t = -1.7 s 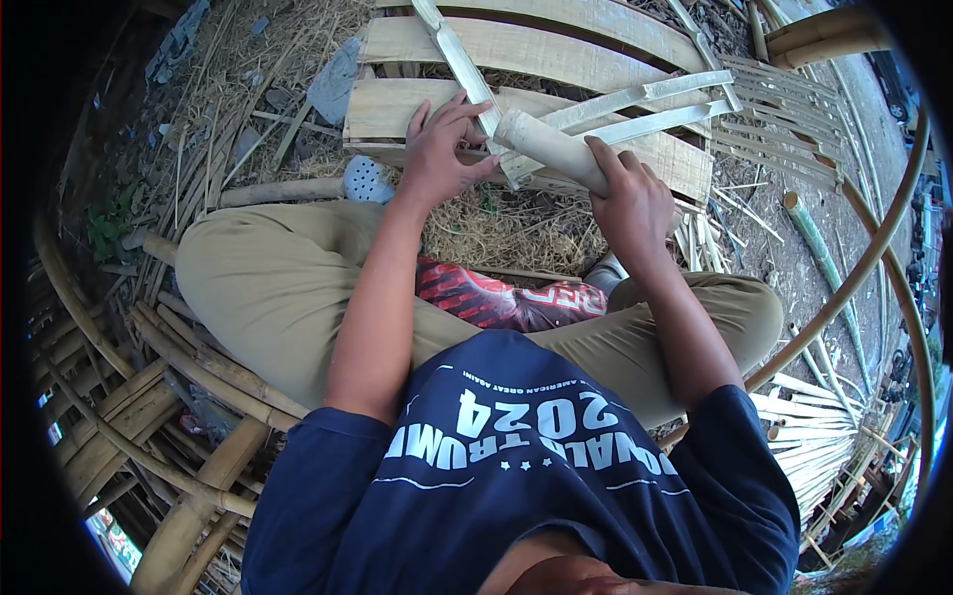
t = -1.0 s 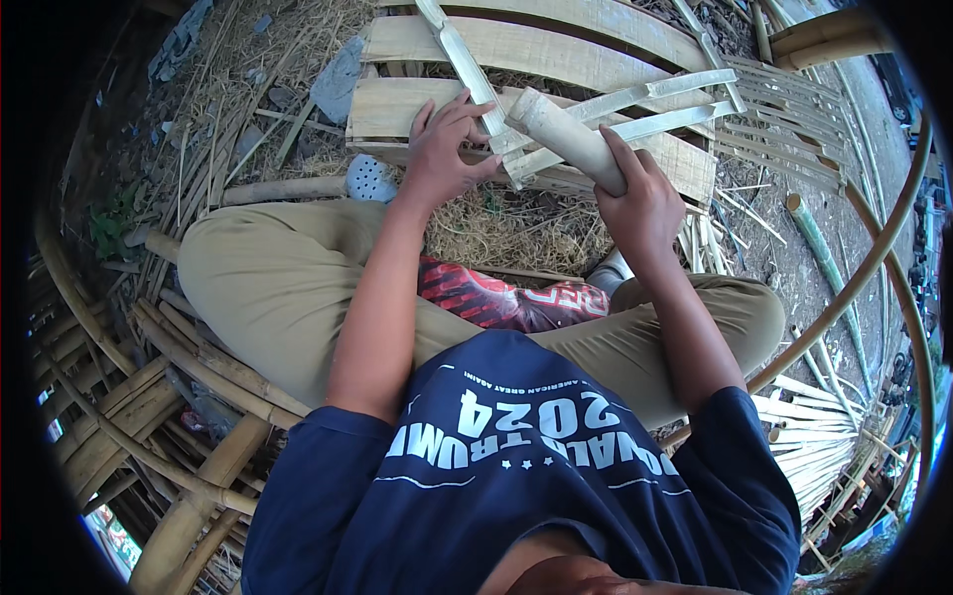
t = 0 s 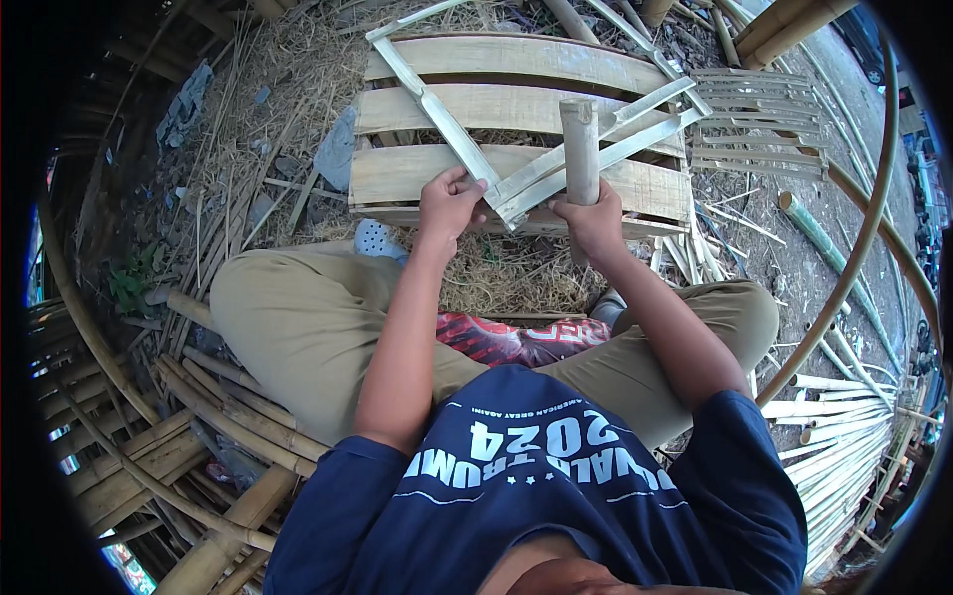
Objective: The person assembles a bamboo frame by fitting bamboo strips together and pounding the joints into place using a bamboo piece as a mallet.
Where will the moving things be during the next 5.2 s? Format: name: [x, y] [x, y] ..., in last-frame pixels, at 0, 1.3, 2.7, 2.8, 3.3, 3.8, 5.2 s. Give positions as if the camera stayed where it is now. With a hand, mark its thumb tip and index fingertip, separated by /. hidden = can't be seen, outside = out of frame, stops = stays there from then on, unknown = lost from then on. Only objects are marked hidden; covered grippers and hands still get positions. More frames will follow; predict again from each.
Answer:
thick bamboo piece (mallet): [582, 174] [644, 164] [683, 219] [678, 225] [661, 228] [677, 216] [722, 162]
rectangular bamboo strip frame: [526, 86] [518, 88] [516, 124] [516, 124] [515, 123] [521, 124] [530, 114]
left hand: [483, 184]/[470, 172] [518, 177]/[500, 157] [538, 239]/[540, 229] [498, 197]/[494, 171] [367, 173]/[344, 172] [367, 186]/[351, 184] [411, 188]/[412, 183]
right hand: [549, 203]/[567, 189] [611, 191]/[621, 168] [654, 224]/[661, 220] [649, 230]/[654, 227] [633, 235]/[639, 232] [647, 225]/[660, 217] [697, 167]/[707, 164]

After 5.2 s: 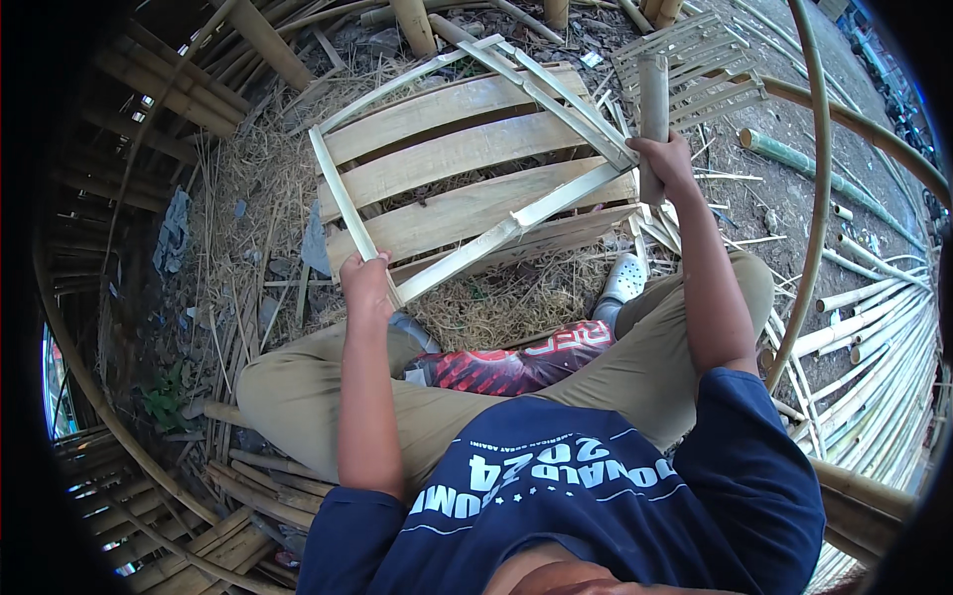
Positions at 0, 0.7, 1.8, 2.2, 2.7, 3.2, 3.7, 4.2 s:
thick bamboo piece (mallet): [654, 128] [660, 125] [606, 109] [663, 102] [667, 147] [664, 149] [629, 164] [641, 154]
rectangular bamboo strip frame: [462, 156] [448, 151] [433, 169] [446, 170] [438, 170] [454, 164] stops
left hand: [385, 254]/[385, 250] [409, 271]/[397, 264] [411, 290]/[403, 288] [419, 249]/[389, 224] [555, 125]/[556, 97] [573, 142]/[558, 99] [564, 134]/[557, 98] [546, 107]/[564, 83]
right hand: [631, 143]/[643, 136] [635, 139]/[648, 132] [585, 125]/[601, 119] [635, 115]/[651, 113] [665, 178]/[676, 164] [670, 182]/[675, 167] [643, 192]/[650, 177] [654, 184]/[659, 170]

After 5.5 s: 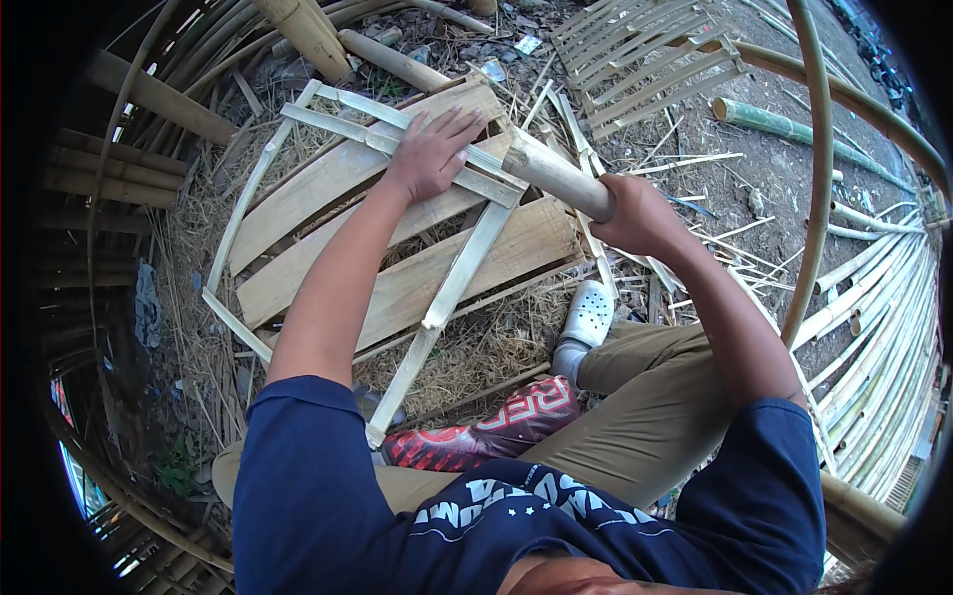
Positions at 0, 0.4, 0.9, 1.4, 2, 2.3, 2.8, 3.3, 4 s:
thick bamboo piece (mallet): [575, 187] [569, 195] [562, 183] [560, 197] [562, 195] [561, 185] [565, 203] [553, 215] [561, 205]
left hand: [459, 154]/[485, 116] [457, 156]/[486, 115] [471, 132]/[461, 91] [473, 135]/[471, 100] unknown
right hand: [597, 228]/[604, 203] [592, 230]/[595, 205] [587, 225]/[586, 197] [589, 227]/[586, 199] [588, 217]/[592, 198] [588, 211]/[590, 191] [590, 211]/[582, 192] [584, 221]/[573, 200] [589, 222]/[587, 205]

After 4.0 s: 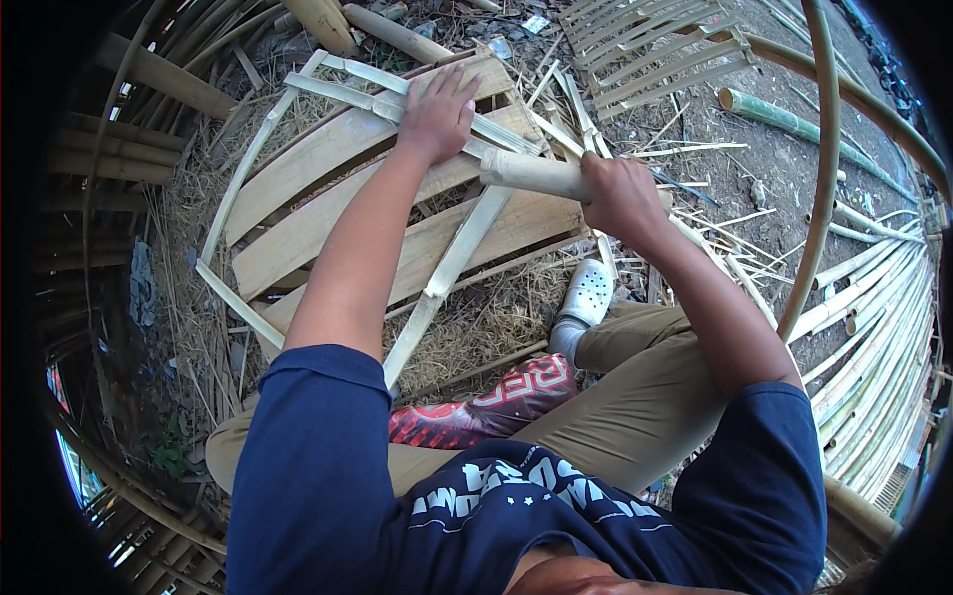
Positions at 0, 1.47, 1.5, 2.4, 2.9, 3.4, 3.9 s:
thick bamboo piece (mallet): [564, 180] [562, 170] [562, 170] [564, 170] [567, 155] [557, 168] [602, 137]
right hand: [593, 198]/[591, 181] [596, 199]/[598, 180] [596, 198]/[598, 179] [594, 199]/[597, 178] [587, 188]/[595, 169] [588, 195]/[591, 174] [592, 182]/[600, 160]

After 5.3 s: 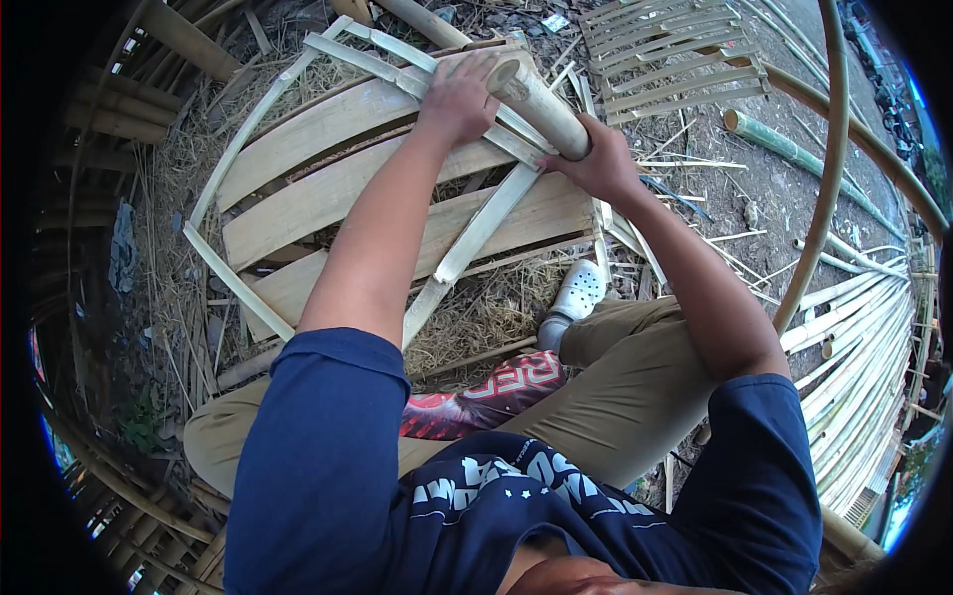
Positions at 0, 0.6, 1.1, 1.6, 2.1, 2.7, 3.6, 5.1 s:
thick bamboo piece (mallet): [554, 122] [557, 109] [564, 103] [551, 113] [553, 111] [552, 116] stops
left hand: [491, 99]/[497, 63] [500, 93]/[499, 82] [495, 93]/[508, 66] [485, 99]/[500, 69] [486, 106]/[501, 72] [487, 105]/[499, 75] [486, 107]/[503, 69] [489, 116]/[505, 86]
right hand: [541, 167]/[564, 129] [530, 153]/[564, 127] [537, 144]/[566, 127] [540, 160]/[561, 129] [540, 161]/[560, 129] [551, 171]/[560, 127] stops

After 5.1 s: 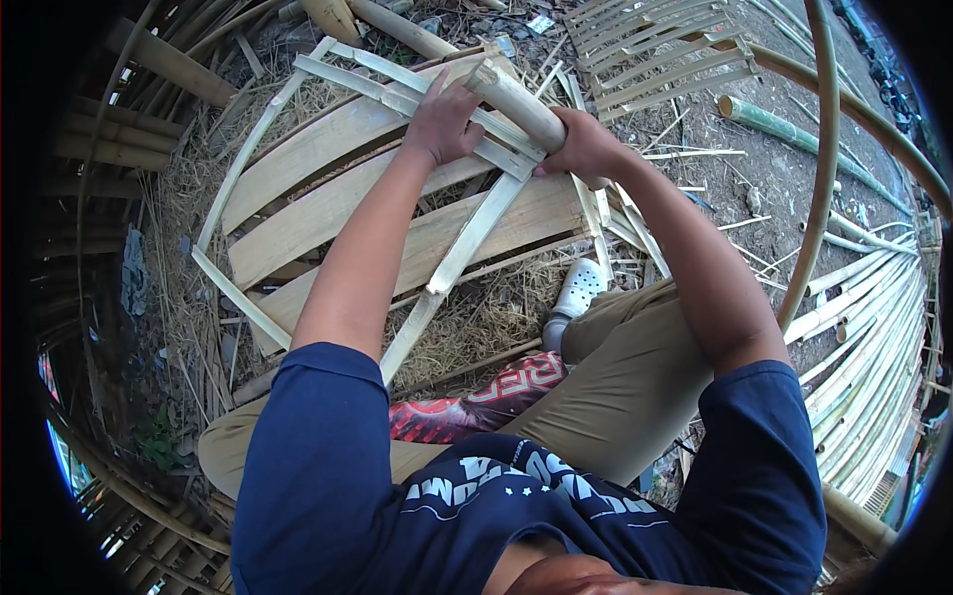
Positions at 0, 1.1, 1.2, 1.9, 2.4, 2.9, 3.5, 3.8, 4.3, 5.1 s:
thick bamboo piece (mallet): [538, 120] [533, 122] [534, 117] [582, 136] [568, 112] [552, 123] [561, 116] [545, 133] [532, 129] [528, 130]
left hand: [473, 124]/[486, 93] [479, 97]/[478, 54] [475, 99]/[476, 61] [480, 93]/[486, 65] [482, 95]/[486, 66] [480, 95]/[484, 67] [481, 99]/[486, 67] [480, 106]/[488, 68] stops
right hand: [537, 174]/[537, 127] [540, 170]/[543, 128] [543, 164]/[550, 128] [599, 150]/[594, 128] [587, 103]/[567, 88] [577, 114]/[554, 96] [573, 129]/[567, 96] [524, 171]/[550, 125] [517, 166]/[540, 126] [514, 163]/[538, 131]

